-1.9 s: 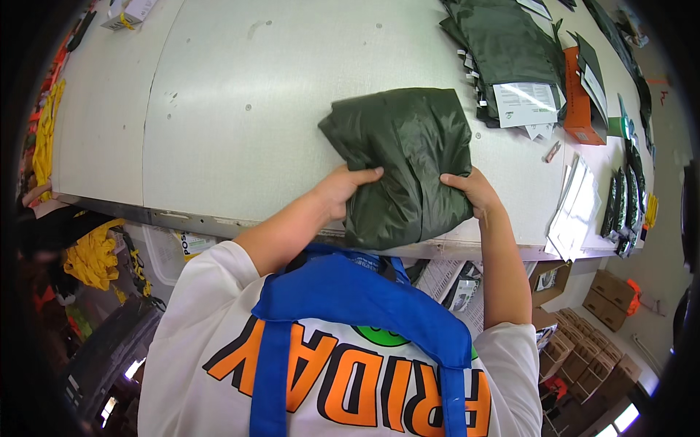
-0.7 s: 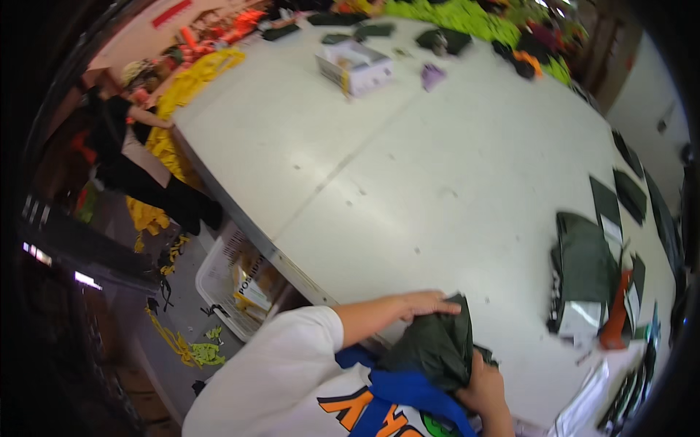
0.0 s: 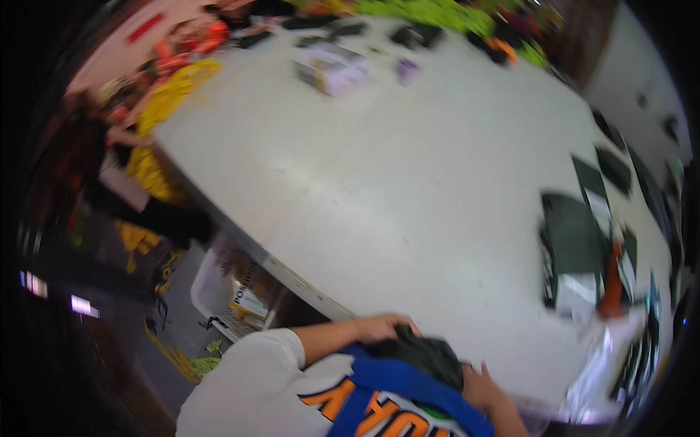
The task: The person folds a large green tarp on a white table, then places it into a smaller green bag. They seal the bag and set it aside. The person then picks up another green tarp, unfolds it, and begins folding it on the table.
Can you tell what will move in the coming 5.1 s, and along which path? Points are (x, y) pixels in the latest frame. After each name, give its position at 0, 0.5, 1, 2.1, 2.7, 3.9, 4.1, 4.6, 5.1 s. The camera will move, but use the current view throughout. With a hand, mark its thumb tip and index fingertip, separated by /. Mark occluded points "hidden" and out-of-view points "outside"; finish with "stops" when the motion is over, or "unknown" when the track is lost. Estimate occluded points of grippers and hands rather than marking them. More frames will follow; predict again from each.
folded dark green tarp: (424, 356) (481, 365) (525, 365) (511, 299) (499, 308) (449, 347) (446, 353) (464, 337) (459, 339)
green bag with white label: (575, 251) (575, 251) (523, 258) (450, 271) (462, 261) (455, 262) (440, 268) (497, 280) (493, 282)
left hand: (401, 343)/(416, 336) (524, 286)/(529, 270) (478, 273)/(476, 248) (424, 342)/(437, 317) (431, 290)/(446, 278) (470, 300)/(475, 293) (488, 309)/(488, 307) (439, 311)/(448, 278) (437, 341)/(454, 316)
right hand: (449, 392)/(458, 365) (478, 403)/(498, 389) (514, 395)/(530, 380) (503, 318)/(501, 302) (498, 336)/(504, 320) (462, 339)/(486, 312) (460, 340)/(475, 319) (492, 323)/(497, 312) (496, 315)/(505, 302)

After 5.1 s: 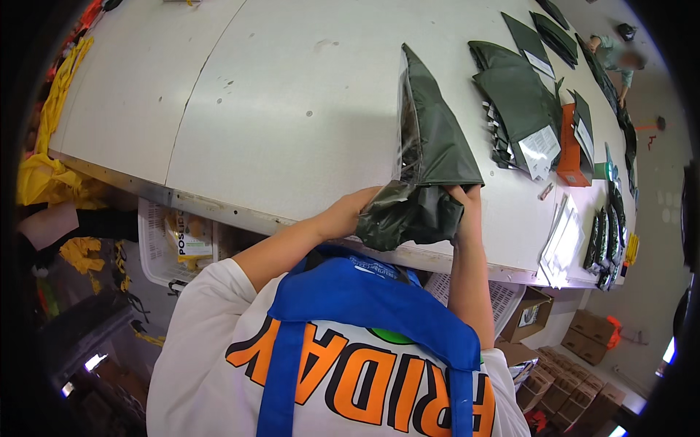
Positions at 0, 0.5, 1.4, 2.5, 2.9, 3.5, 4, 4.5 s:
folded dark green tarp: (409, 213) (371, 216) (391, 213) (376, 226) (385, 238) (382, 231) (369, 214) (369, 202)
green bag with white label: (434, 137) (390, 141) (407, 150) (394, 155) (391, 150) (403, 162) (394, 142) (389, 141)
left hand: (384, 221)/(396, 187) (357, 216)/(371, 194) (377, 209)/(385, 200) (358, 211)/(347, 183) (399, 202)/(411, 192) (373, 211)/(372, 178) (361, 193)/(353, 170) (330, 189)/(348, 150)
right hand: (448, 178)/(455, 163) (402, 202)/(404, 191) (415, 190)/(419, 179) (397, 183)/(408, 162) (393, 187)/(398, 167) (397, 179)/(402, 159) (382, 169)/(388, 152) (409, 155)/(424, 128)

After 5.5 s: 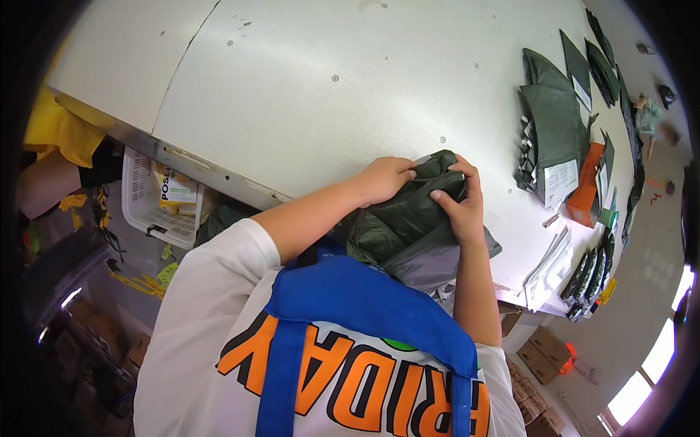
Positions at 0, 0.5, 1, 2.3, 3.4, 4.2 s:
folded dark green tarp: (402, 212) (412, 216) (433, 229) (426, 235) (393, 230) (417, 187)
green bag with white label: (429, 257) (438, 255) (447, 265) (451, 273) (440, 234) (464, 204)
left hand: (415, 176)/(416, 173) (414, 175)/(408, 171) (434, 209)/(434, 205) (422, 206)/(422, 201) (411, 177)/(416, 171) (382, 179)/(385, 173)
right hand: (433, 195)/(452, 166) (440, 200)/(453, 170) (450, 220)/(465, 177) (471, 221)/(475, 194) (433, 166)/(443, 152) (411, 215)/(425, 203)

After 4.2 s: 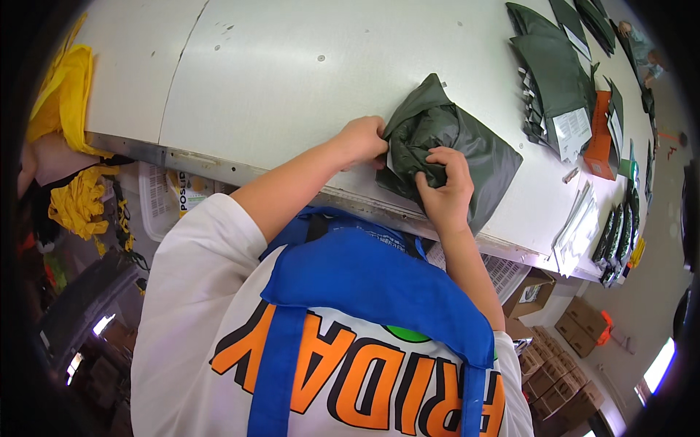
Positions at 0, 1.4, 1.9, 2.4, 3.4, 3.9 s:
folded dark green tarp: (421, 147) (419, 135) (421, 141) (408, 140) (381, 139) hidden
green bag with white label: (472, 158) (455, 154) (450, 155) (444, 139) (405, 167) (424, 158)
left hand: (386, 147)/(388, 141) (387, 164)/(381, 162) (382, 166)/(377, 163) (378, 124)/(386, 113) (372, 142)/(359, 111) (383, 137)/(376, 137)
right hand: (418, 176)/(429, 160) (400, 180)/(404, 168) (386, 186)/(396, 159) (425, 181)/(434, 145) (417, 148)/(422, 120) (368, 156)/(375, 131)

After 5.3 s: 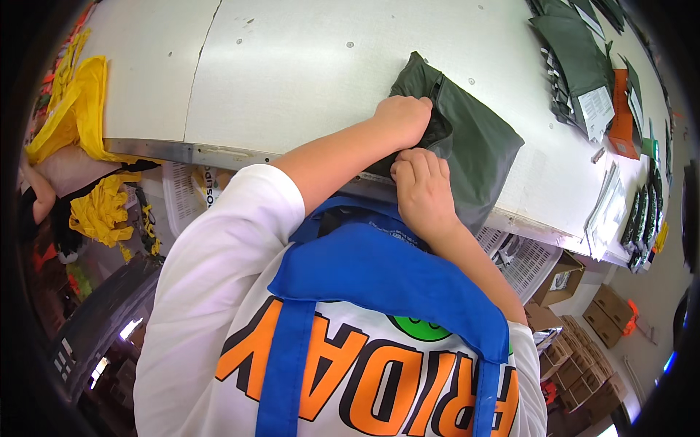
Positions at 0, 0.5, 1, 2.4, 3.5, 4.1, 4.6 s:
green bag with white label: (462, 142) (451, 129) (431, 145) (514, 202) hidden hidden hidden
loose dark green tarp: hidden hidden hidden hidden hidden (341, 288) (322, 309)
left hand: (417, 120)/(415, 114) (394, 167)/(391, 162) (378, 195)/(373, 192) (474, 207)/(479, 181) (345, 275)/(335, 269) (323, 307)/(302, 323) (338, 322)/(339, 314)
right hand: (400, 178)/(398, 169) (407, 166)/(407, 162) (420, 141)/(421, 134) (452, 219)/(515, 207) (459, 212)/(455, 209) (389, 150)/(389, 144) (310, 264)/(313, 251)

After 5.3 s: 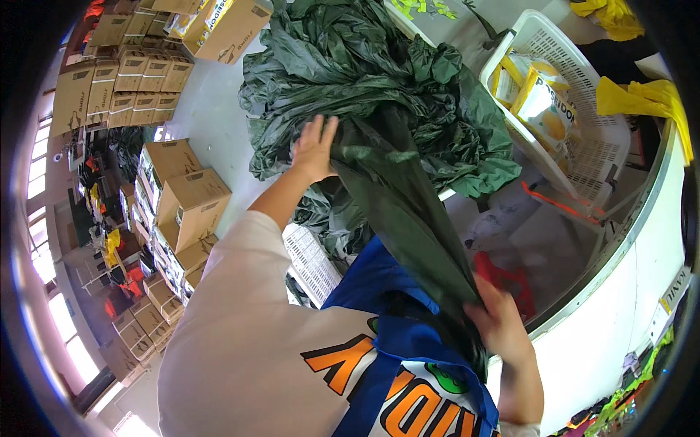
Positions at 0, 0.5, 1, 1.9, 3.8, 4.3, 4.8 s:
loose dark green tarp: (396, 202) (433, 231) (448, 310) outside (521, 418) (510, 398) (504, 390)
left hand: (336, 174)/(333, 121) (415, 307)/(436, 285) (458, 288)/(469, 245) unknown
right hand: (472, 309)/(467, 273) (564, 434)/(585, 411) (510, 387)/(525, 361) outside outside (480, 386)/(485, 389) (516, 396)/(517, 398)

